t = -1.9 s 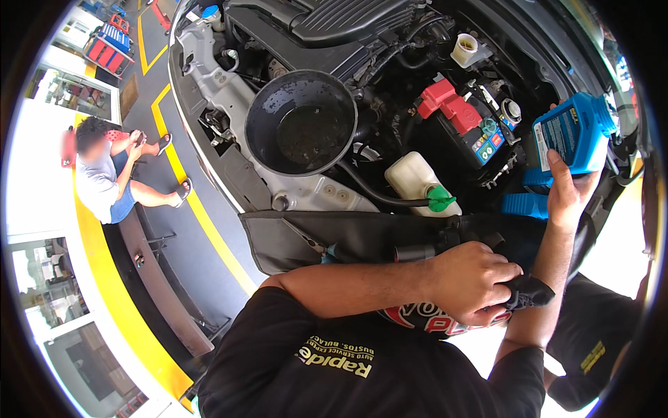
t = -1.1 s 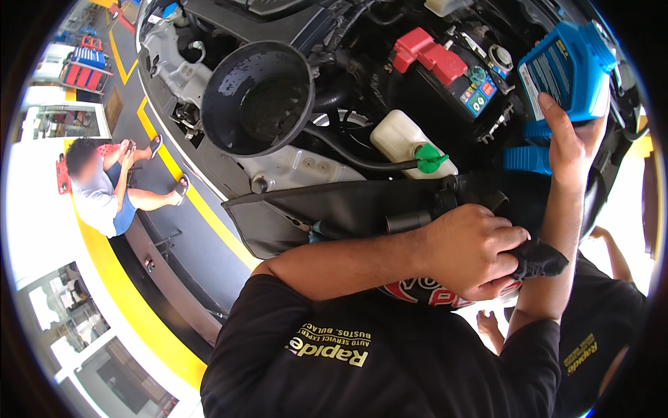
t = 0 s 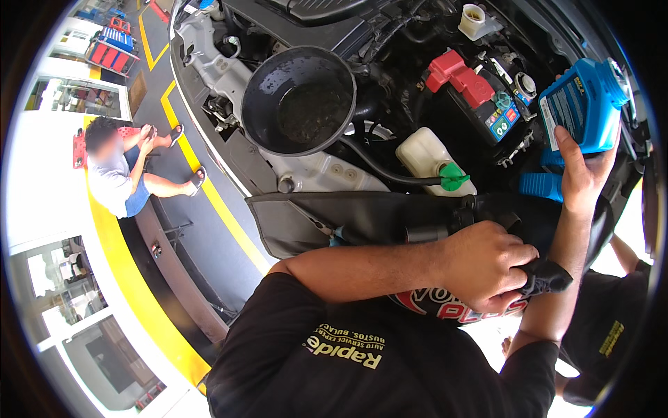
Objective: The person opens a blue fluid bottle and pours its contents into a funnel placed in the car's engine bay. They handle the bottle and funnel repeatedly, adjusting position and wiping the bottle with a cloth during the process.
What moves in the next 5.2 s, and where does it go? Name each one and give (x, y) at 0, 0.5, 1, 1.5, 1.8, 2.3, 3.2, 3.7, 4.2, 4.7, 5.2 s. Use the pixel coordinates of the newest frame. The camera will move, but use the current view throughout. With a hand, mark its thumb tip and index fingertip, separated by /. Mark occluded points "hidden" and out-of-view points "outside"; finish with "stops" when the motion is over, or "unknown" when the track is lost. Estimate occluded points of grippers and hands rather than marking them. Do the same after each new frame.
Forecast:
blue fluid bottle: (580, 108) (580, 109) (579, 107) (579, 108) (579, 109) (578, 100) (583, 76) (571, 81) (588, 85) (599, 96) (600, 97)
black cloth: (544, 277) (544, 277) (545, 277) (543, 277) (542, 277) (537, 274) (548, 124) (559, 146) (564, 147) (577, 191) (581, 211)
small blue bottle cap: hidden hidden hidden hidden hidden hidden (520, 142) (523, 171) (532, 174) (542, 206) (545, 218)
left hand: (508, 295)/(503, 278) (507, 294)/(504, 278) (507, 294)/(503, 279) (506, 295)/(504, 279) (504, 294)/(501, 278) (507, 288)/(502, 275) (530, 104)/(519, 127) (562, 175)/(539, 172) (567, 182)/(542, 179) (561, 216)/(546, 210) (559, 239)/(545, 228)
right hand: (559, 128)/(589, 87) (557, 128)/(588, 84) (557, 127)/(587, 85) (557, 127)/(590, 88) (556, 127)/(591, 89) (555, 122)/(589, 86) (559, 95)/(595, 73) (550, 96)/(583, 77) (565, 99)/(598, 83) (584, 105)/(603, 86) (585, 104)/(608, 87)

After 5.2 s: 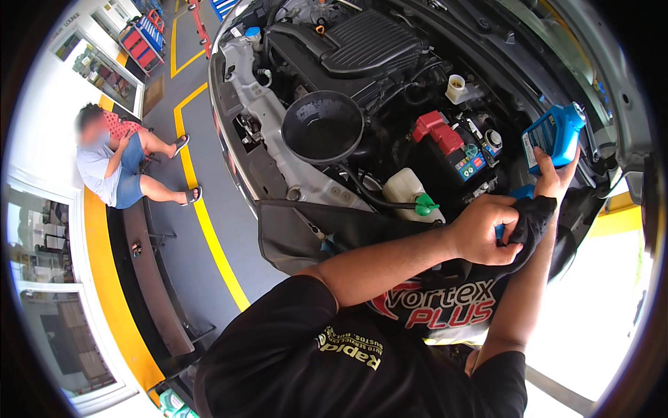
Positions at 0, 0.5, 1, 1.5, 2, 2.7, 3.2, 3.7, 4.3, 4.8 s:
blue fluid bottle: (553, 138) (554, 137) (552, 136) (550, 136) (548, 136) (546, 134) (551, 144) (542, 167) (552, 160) (551, 148)
black cloth: (531, 223) (534, 227) (535, 230) (535, 228) (534, 230) (533, 231) (527, 231) (528, 243) (529, 234) (527, 231)
small blue bottle cap: (500, 231) (502, 239) (501, 243) (501, 241) hidden hidden (495, 248) hidden hidden hidden
left hand: (514, 248)/(500, 238) (514, 251)/(502, 241) (513, 252)/(501, 243) (513, 251)/(501, 242) (513, 251)/(500, 241) (509, 251)/(497, 243) (514, 256)/(499, 247) (505, 269)/(507, 247) (511, 262)/(500, 252) (511, 257)/(499, 249)
right hand: (538, 145)/(562, 129) (537, 144)/(562, 130) (535, 145)/(560, 129) (534, 145)/(558, 129) (532, 147)/(557, 129) (529, 147)/(556, 128) (535, 153)/(558, 132) (539, 189)/(565, 167) (536, 172)/(562, 148) (536, 161)/(561, 138)

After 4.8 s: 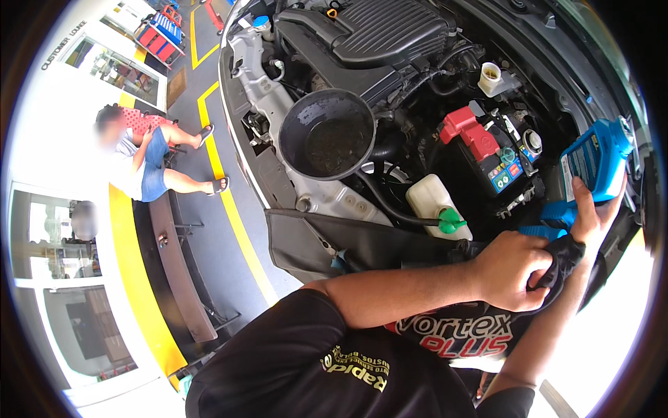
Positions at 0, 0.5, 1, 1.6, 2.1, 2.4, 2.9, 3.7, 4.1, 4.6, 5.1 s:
blue fluid bottle: (596, 162) (592, 158) (592, 157) (593, 155) (592, 155) (592, 154) (590, 152) (590, 152) (589, 152) stops
right hand: (579, 177)/(606, 150) (577, 174)/(605, 146) (575, 173)/(603, 141) (577, 171)/(604, 141) (576, 169)/(603, 140) (575, 171)/(603, 141) (573, 171)/(601, 140) stops

